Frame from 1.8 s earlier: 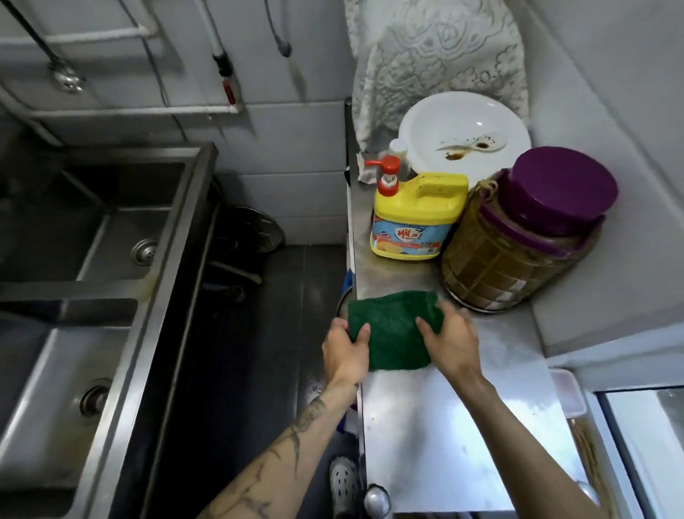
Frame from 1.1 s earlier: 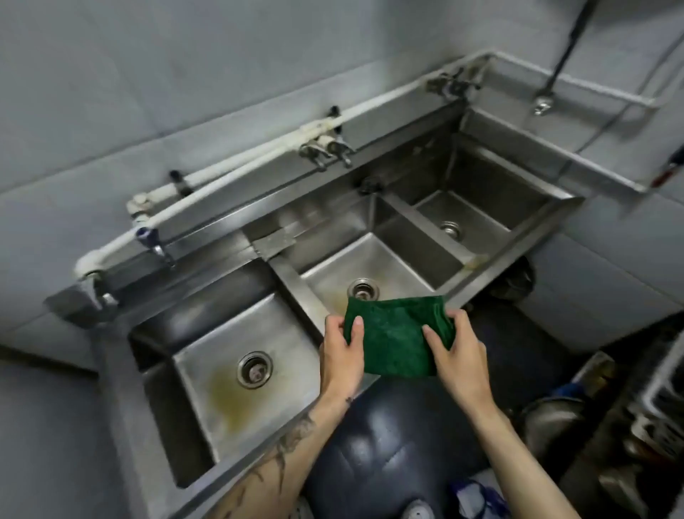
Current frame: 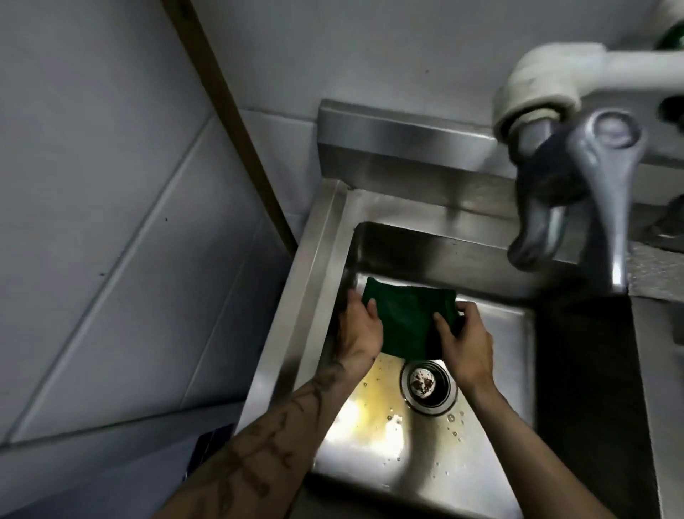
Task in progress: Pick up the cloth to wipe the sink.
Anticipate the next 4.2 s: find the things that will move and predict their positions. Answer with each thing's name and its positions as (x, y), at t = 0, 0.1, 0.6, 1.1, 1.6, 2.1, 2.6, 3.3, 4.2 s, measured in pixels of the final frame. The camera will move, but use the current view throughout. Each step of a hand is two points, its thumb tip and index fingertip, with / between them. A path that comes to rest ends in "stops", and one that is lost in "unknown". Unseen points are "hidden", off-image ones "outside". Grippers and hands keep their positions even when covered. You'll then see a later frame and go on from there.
green cloth: (409, 318) (407, 312) (403, 304) (399, 305) (392, 313) (386, 334) (376, 365) (369, 414) (372, 423)
left hand: (371, 299)/(367, 303) (368, 293)/(365, 297) (367, 305)/(373, 280) (347, 274)/(341, 244) (348, 273)/(340, 241) (348, 272)/(339, 239) (349, 273)/(339, 241) (350, 274)/(340, 241) (338, 361)/(324, 313)
right hand: (438, 316)/(448, 312) (432, 308)/(443, 305) (388, 318)/(394, 304) (364, 309)/(374, 283) (353, 317)/(361, 285) (349, 334)/(360, 308) (345, 366)/(355, 337) (344, 448)/(333, 409) (355, 470)/(337, 436)

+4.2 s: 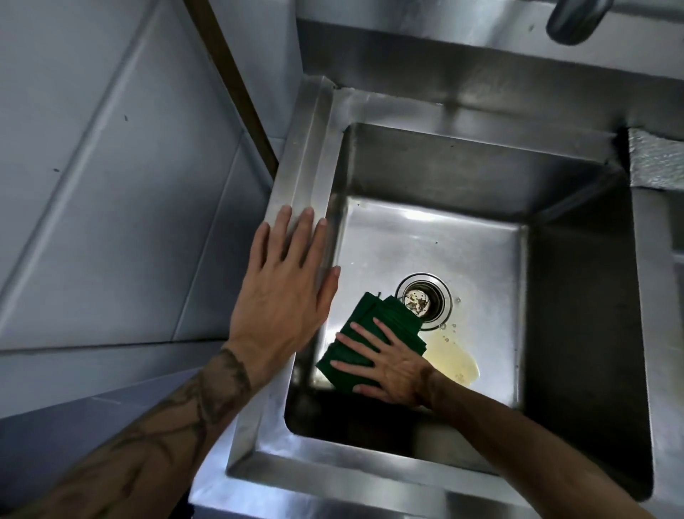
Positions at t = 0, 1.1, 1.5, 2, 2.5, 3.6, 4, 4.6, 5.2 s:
green cloth: (370, 340) (464, 358) (475, 354) (476, 361) (483, 316) (479, 290) (477, 358) (478, 367) (467, 392)
right hand: (355, 383)/(336, 355) (443, 397)/(423, 365) (452, 384)/(443, 346) (449, 387)/(448, 348) (448, 319)/(456, 289) (449, 291)/(459, 263) (458, 391)/(452, 352) (458, 406)/(458, 366) (459, 414)/(451, 394)

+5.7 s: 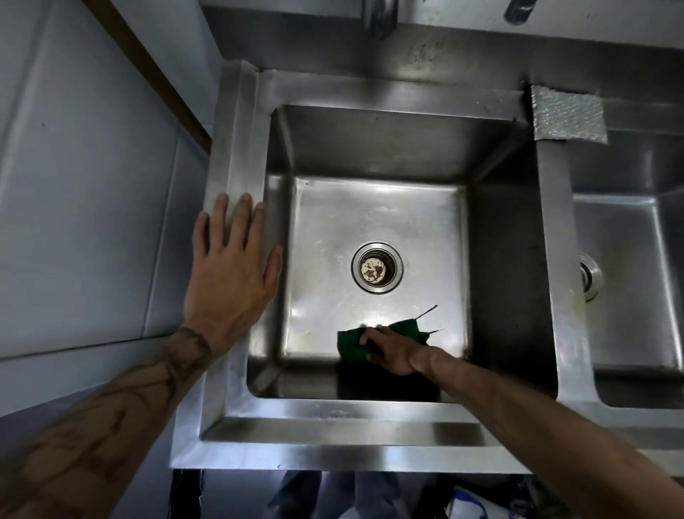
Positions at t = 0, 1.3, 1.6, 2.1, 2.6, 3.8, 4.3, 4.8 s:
green cloth: (379, 345) (296, 367) (269, 357) (267, 290) (277, 263) (284, 171) (279, 202) (279, 336)
left hand: (278, 245)/(253, 203) (261, 275)/(245, 233) (245, 278)/(238, 241) (244, 275)/(238, 244) (256, 238)/(250, 211) (259, 201)/(255, 172) stops
right hand: (368, 354)/(364, 343) (310, 369)/(298, 360) (272, 346)/(267, 335) (266, 293)/(269, 267) (264, 282)/(278, 255) (280, 184)/(284, 163) (277, 221)/(289, 190) (284, 344)/(281, 314)

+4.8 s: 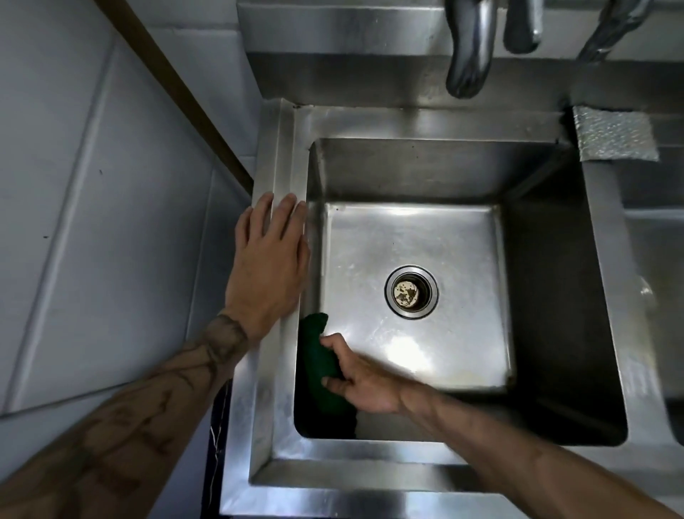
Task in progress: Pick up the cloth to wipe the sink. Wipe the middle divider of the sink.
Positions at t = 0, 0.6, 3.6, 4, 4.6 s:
green cloth: (321, 369) (385, 409) hidden hidden (567, 270)
left hand: (304, 234)/(297, 205) (361, 385)/(352, 346) (488, 159)/(498, 119) stops
right hand: (327, 378)/(321, 345) (415, 408)/(371, 389) unknown

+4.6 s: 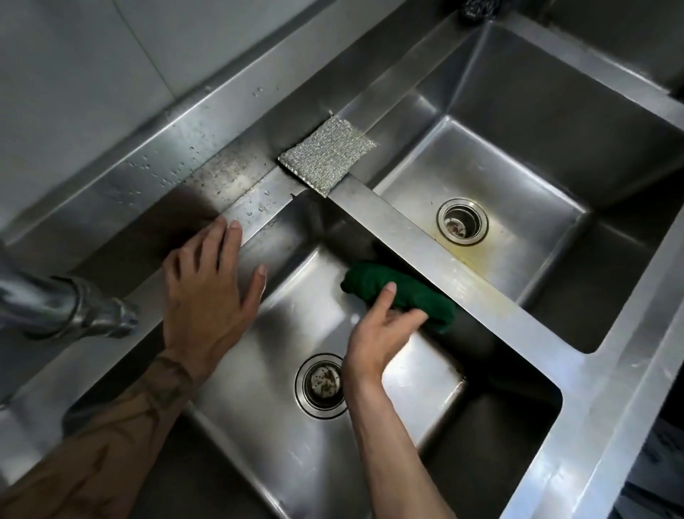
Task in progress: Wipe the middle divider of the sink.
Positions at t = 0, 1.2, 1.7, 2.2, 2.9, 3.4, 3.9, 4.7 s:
green cloth: (399, 294) (283, 250) (173, 352) (171, 443) (545, 325) (620, 197) (493, 163) (380, 214)
left hand: (253, 264)/(226, 223) (151, 341)/(141, 317) (120, 370)/(117, 335) (123, 413)/(123, 377) (482, 310)/(428, 267) (524, 235)/(472, 224) (435, 195)/(401, 189) (406, 180)/(377, 172)
right hand: (387, 284)/(391, 295) (267, 273)/(279, 264) (157, 377)/(171, 349) (191, 476)/(164, 440) (565, 319)/(521, 296) (631, 185)/(603, 167) (497, 151)/(476, 147) (389, 225)/(367, 207)

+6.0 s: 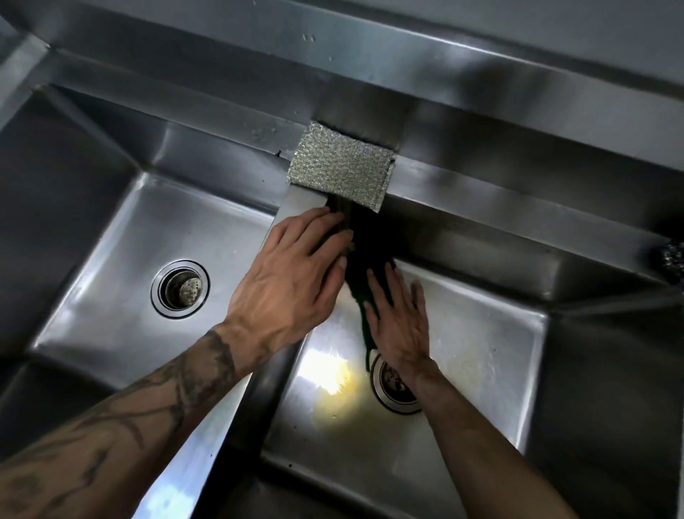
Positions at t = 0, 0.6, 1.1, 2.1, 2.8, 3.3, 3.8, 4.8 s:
green cloth: (367, 289) (374, 287) (350, 325) (320, 420) (351, 433) (379, 456) (428, 438) (484, 433)
left hand: (338, 254)/(343, 230) (340, 256)/(347, 231) (325, 258)/(331, 224) (288, 306)/(288, 257) (289, 307)/(288, 256) (283, 306)/(286, 255) (287, 312)/(289, 258) (285, 317)/(283, 265)
right hand: (372, 301)/(376, 273) (372, 299)/(376, 270) (349, 342)/(351, 311) (317, 453)/(302, 419) (342, 463)/(324, 432) (376, 491)/(359, 452) (429, 464)/(435, 423) (468, 435)/(500, 415)

